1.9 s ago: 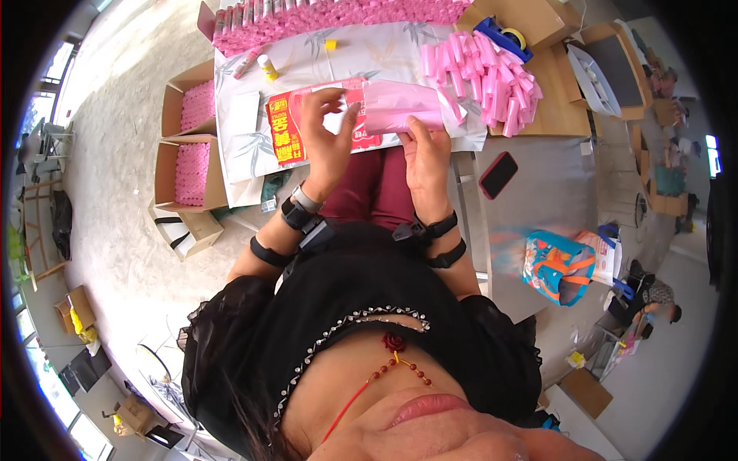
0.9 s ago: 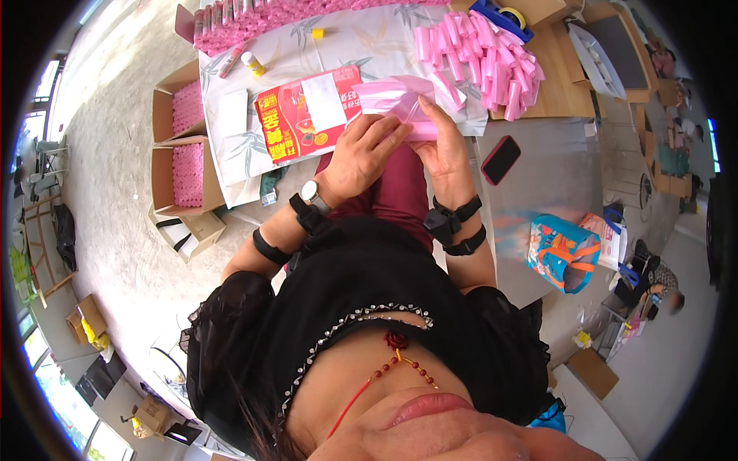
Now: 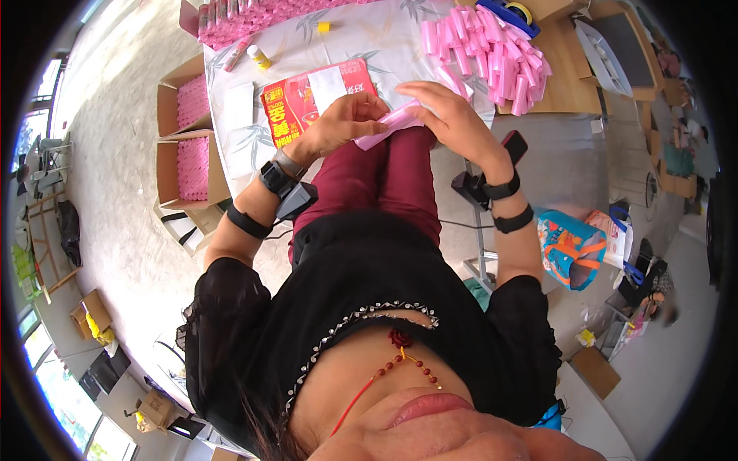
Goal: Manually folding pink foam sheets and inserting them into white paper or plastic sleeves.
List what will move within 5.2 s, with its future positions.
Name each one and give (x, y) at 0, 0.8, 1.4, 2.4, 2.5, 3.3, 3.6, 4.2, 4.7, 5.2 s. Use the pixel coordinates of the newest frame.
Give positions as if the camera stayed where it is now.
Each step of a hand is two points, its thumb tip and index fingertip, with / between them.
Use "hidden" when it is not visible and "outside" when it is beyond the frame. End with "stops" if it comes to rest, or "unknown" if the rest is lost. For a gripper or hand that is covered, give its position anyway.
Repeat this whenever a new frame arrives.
left hand: (383, 129)/(388, 113) (379, 132)/(376, 116) (374, 124)/(366, 111) (361, 116)/(357, 100) (361, 117)/(356, 101) (359, 120)/(341, 121) (363, 124)/(353, 125) (357, 125)/(346, 112) (361, 117)/(359, 96) (366, 129)/(365, 112)
right hand: (412, 110)/(401, 91) (397, 122)/(394, 115) (395, 124)/(394, 111) (399, 116)/(395, 105) (400, 119)/(396, 109) (417, 82)/(411, 61) (387, 115)/(381, 92) (390, 120)/(380, 97) (391, 121)/(396, 110) (398, 134)/(401, 127)

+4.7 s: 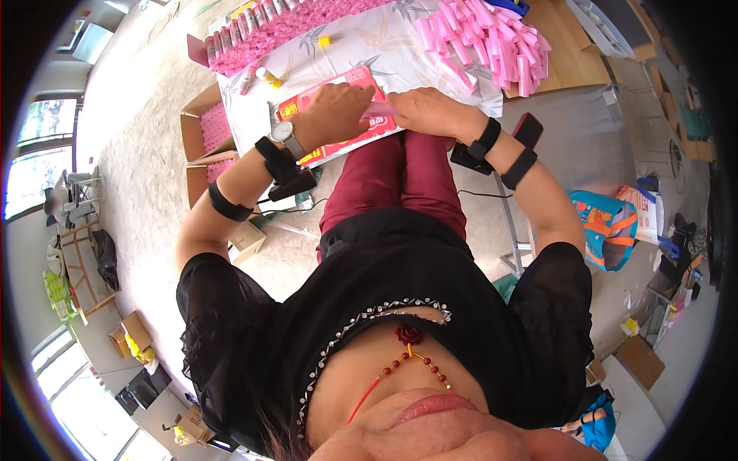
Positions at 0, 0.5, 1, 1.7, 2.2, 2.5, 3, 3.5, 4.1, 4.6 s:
left hand: (369, 117)/(364, 98) (377, 128)/(373, 112) (378, 125)/(368, 134) (371, 128)/(365, 118) (368, 139)/(362, 125) (371, 144)/(363, 128) (361, 160)/(361, 141) (360, 159)/(358, 147) (369, 157)/(370, 140) (366, 166)/(362, 171)
right hand: (400, 117)/(403, 106) (407, 129)/(410, 122) (392, 102)/(382, 82) (387, 113)/(382, 107) (384, 118)/(380, 110) (382, 130)/(380, 123) (379, 154)/(377, 150) (370, 144)/(375, 141) (390, 151)/(385, 139) (405, 112)/(399, 97)

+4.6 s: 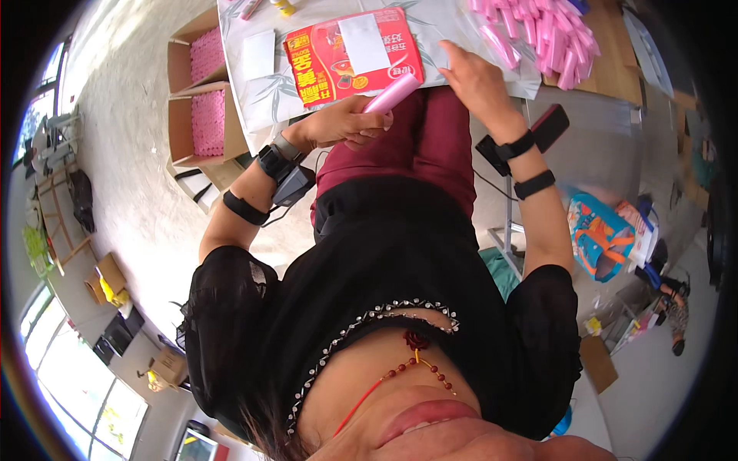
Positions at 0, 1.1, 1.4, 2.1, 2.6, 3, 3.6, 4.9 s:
left hand: (390, 124)/(382, 129) (363, 113)/(359, 116) (357, 107)/(351, 87) (364, 80)/(365, 63) (365, 71)/(362, 60) (363, 70)/(359, 61) (359, 62)/(356, 57) (365, 65)/(360, 61)
right hand: (442, 71)/(440, 53) (386, 87)/(369, 77) (389, 95)/(376, 81) (393, 76)/(385, 63) (394, 67)/(379, 53) (394, 66)/(377, 53) (392, 61)/(376, 50) (385, 51)/(376, 48)

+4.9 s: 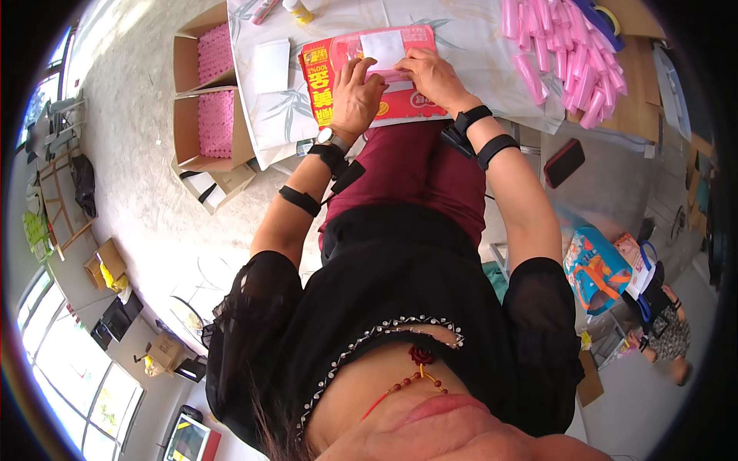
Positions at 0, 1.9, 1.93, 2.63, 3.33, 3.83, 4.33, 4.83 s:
left hand: (385, 86)/(380, 82) (380, 71)/(367, 66) (380, 72)/(367, 67) (379, 73)/(366, 67) (379, 73)/(366, 67) (381, 73)/(369, 66) (388, 71)/(387, 60) (376, 78)/(386, 61)
right hand: (408, 71)/(398, 67) (400, 65)/(401, 59) (400, 65)/(401, 59) (401, 66)/(400, 60) (403, 67)/(400, 60) (401, 65)/(403, 59) (401, 58)/(405, 56) (385, 62)/(389, 59)

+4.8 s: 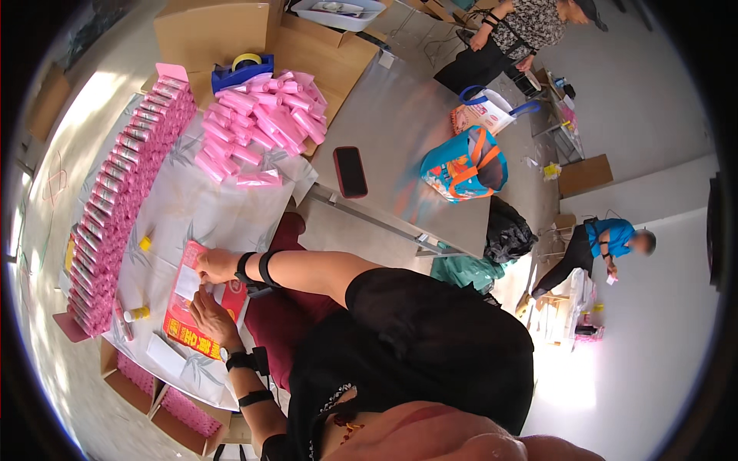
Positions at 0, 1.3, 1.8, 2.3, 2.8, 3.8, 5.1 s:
left hand: (209, 298)/(200, 283) (207, 291)/(200, 275) (211, 287)/(200, 276) (198, 287)/(187, 273) (147, 322)/(133, 313) (230, 246)/(220, 209) (259, 230)/(248, 191)
right hand: (202, 282)/(203, 277) (208, 278)/(206, 274) (220, 296)/(210, 294) (226, 289)/(213, 282) (193, 304)/(180, 294) (231, 228)/(217, 201) (255, 204)/(243, 182)

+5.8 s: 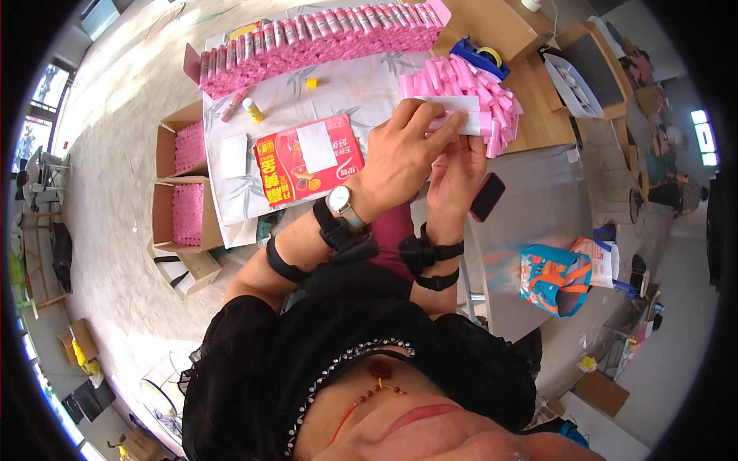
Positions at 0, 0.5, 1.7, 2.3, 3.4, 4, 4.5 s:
left hand: (437, 144)/(460, 115) (437, 139)/(458, 116) (427, 142)/(460, 123) (427, 137)/(459, 123) (433, 127)/(460, 116) stops
right hand: (449, 133)/(460, 110) (445, 129)/(454, 110) (442, 134)/(451, 117) (439, 137)/(452, 116) (443, 124)/(450, 111) (442, 122)/(446, 112) (440, 124)/(443, 115)

